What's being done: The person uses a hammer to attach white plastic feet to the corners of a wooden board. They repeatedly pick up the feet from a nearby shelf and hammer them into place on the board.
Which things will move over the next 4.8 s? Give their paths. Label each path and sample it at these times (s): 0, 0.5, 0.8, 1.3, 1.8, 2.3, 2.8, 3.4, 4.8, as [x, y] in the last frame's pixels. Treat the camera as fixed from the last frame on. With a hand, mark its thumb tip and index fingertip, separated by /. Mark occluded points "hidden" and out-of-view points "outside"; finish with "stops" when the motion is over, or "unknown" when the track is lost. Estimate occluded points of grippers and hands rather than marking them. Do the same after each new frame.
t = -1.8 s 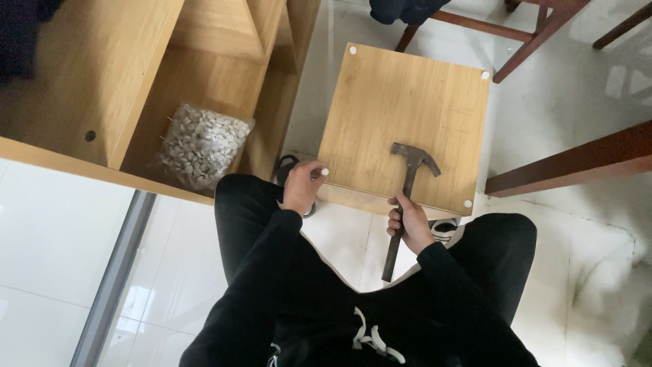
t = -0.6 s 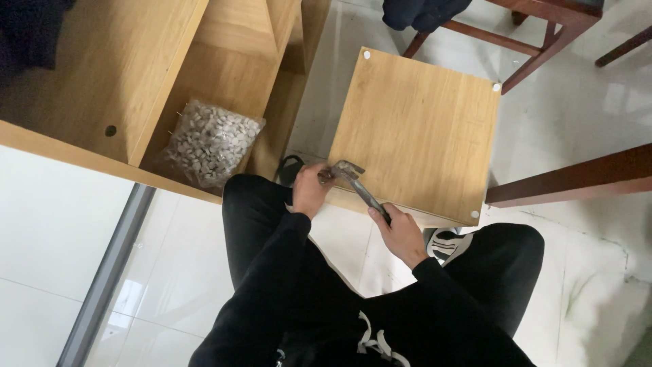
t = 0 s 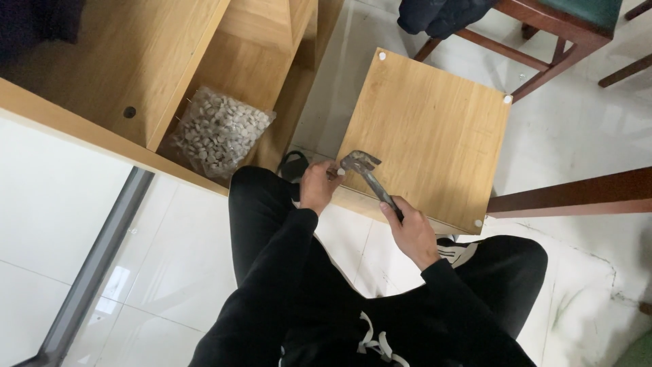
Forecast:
claw hammer: [376, 188] [375, 188] [374, 190] [372, 191] [375, 191] [375, 188] [375, 189] [372, 191] [373, 201]
left hand: [342, 178]/[339, 167] [342, 179]/[340, 169] [339, 179]/[339, 170] [341, 180]/[339, 168] [346, 180]/[341, 169] [342, 179]/[339, 169] [341, 179]/[339, 170] [337, 191]/[330, 180] [327, 188]/[330, 188]

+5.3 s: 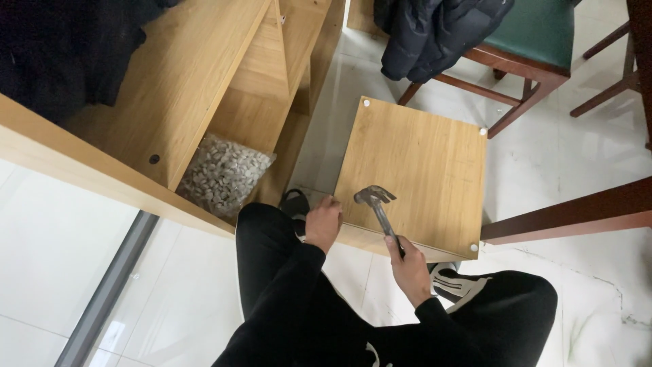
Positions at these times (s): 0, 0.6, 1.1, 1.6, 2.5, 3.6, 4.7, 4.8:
claw hammer: [383, 218] [349, 155] [313, 125] [271, 134] [257, 140] stops
light wooden box: [413, 178] [413, 178] [413, 178] [413, 178] [409, 182] [581, 329] outside outside
left hand: [339, 213]/[340, 209] [341, 215]/[340, 206] [338, 211]/[334, 202] [344, 217]/[340, 191] [354, 189]/[340, 186] [505, 305]/[490, 312] outside outside
right hand: [387, 238]/[386, 243] [356, 183]/[356, 173] [318, 147]/[324, 138] [283, 152]/[280, 134] [466, 233]/[475, 242] [521, 352]/[507, 365] unknown

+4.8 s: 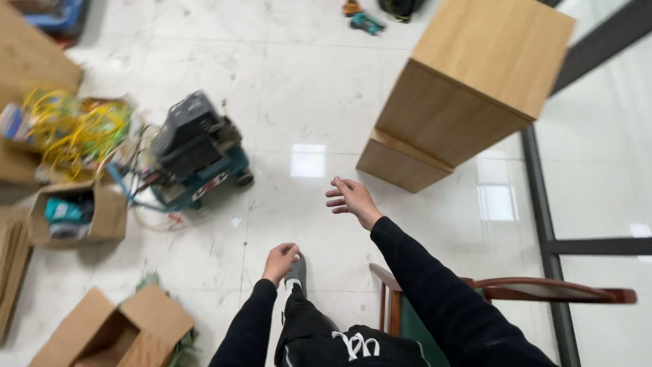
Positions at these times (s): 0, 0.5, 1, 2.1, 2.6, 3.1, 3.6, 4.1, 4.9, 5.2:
light wooden box: [474, 82] [474, 82] [463, 65] [413, 131] [314, 254] outside outside outside outside outside
left hand: [299, 247]/[294, 246] [356, 50]/[349, 60] outside unknown
right hand: [336, 179]/[334, 185] [514, 149]/[489, 154] [537, 123]/[526, 121] [367, 186]/[375, 182] [176, 333]/[189, 336] outside outside outside outside outside

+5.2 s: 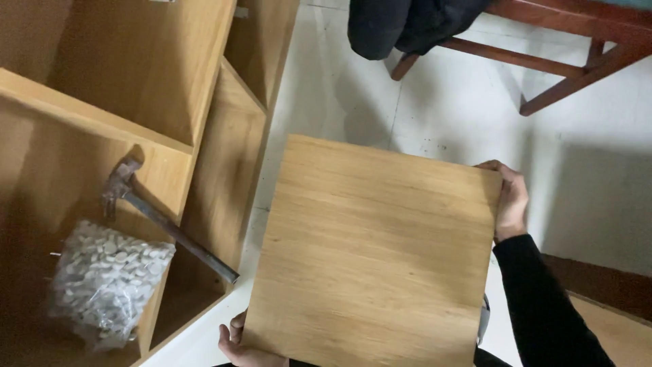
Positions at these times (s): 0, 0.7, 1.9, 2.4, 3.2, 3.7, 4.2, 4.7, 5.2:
claw hammer: [163, 221] [163, 221] [163, 221] [163, 221] [163, 221] [163, 221] [163, 221] [155, 191] [133, 221]
light wooden box: [372, 255] [374, 252] [366, 238] [382, 267] [378, 260] [391, 293] [382, 301] stops
left hand: [222, 328]/[248, 326] [258, 298]/[259, 295] [307, 296]/[313, 296] [330, 322]/[295, 284] [328, 316]/[294, 283] [299, 323]/[281, 276] [202, 298]/[204, 278] [130, 286]/[130, 281] [92, 329]/[98, 316]
right hand: [503, 167]/[481, 172] [500, 365]/[475, 342] [477, 217]/[511, 197] [482, 337]/[532, 312] [510, 292]/[520, 274] outside [379, 341]/[426, 305] [199, 212]/[209, 193] [163, 236]/[195, 249]

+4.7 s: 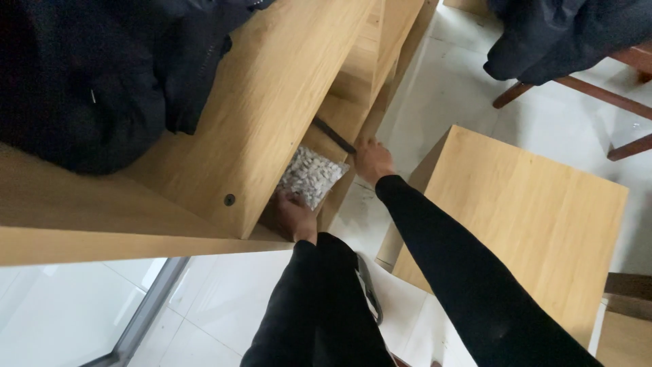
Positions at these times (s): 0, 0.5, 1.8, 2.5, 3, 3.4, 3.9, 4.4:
claw hammer: [331, 134] [332, 142] outside outside outside outside outside outside
left hand: [295, 196]/[293, 194] [298, 202]/[298, 198] [626, 208]/[624, 196] [627, 203]/[621, 193] [621, 203]/[617, 194] stops
right hand: [353, 158]/[361, 148] [346, 159]/[355, 179] outside/[637, 270] outside outside outside outside outside

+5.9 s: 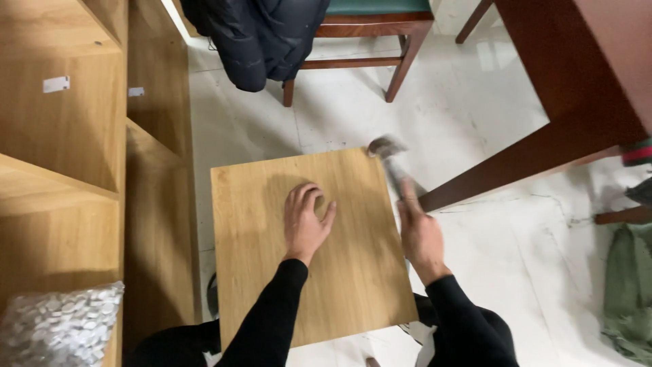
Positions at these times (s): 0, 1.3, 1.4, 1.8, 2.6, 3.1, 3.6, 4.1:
claw hammer: [394, 178] [372, 225] [357, 236] [335, 260] [335, 256] [338, 251] [326, 239] [326, 240]
white plastic foot: hidden hidden hidden hidden [61, 362] [204, 209] [220, 178] [219, 175]
left hand: [333, 202]/[322, 195] [89, 320]/[89, 315] [72, 341]/[72, 335] [49, 361]/[35, 361] [77, 357]/[65, 357] [206, 214]/[204, 204] [225, 181]/[219, 174] [226, 180]/[220, 173]
right hand: [403, 201]/[407, 175] [370, 238]/[367, 217] [354, 249]/[353, 227] [333, 274]/[331, 262] [328, 263]/[336, 248] [326, 262]/[332, 243] [319, 251]/[324, 228] [318, 251]/[320, 228]

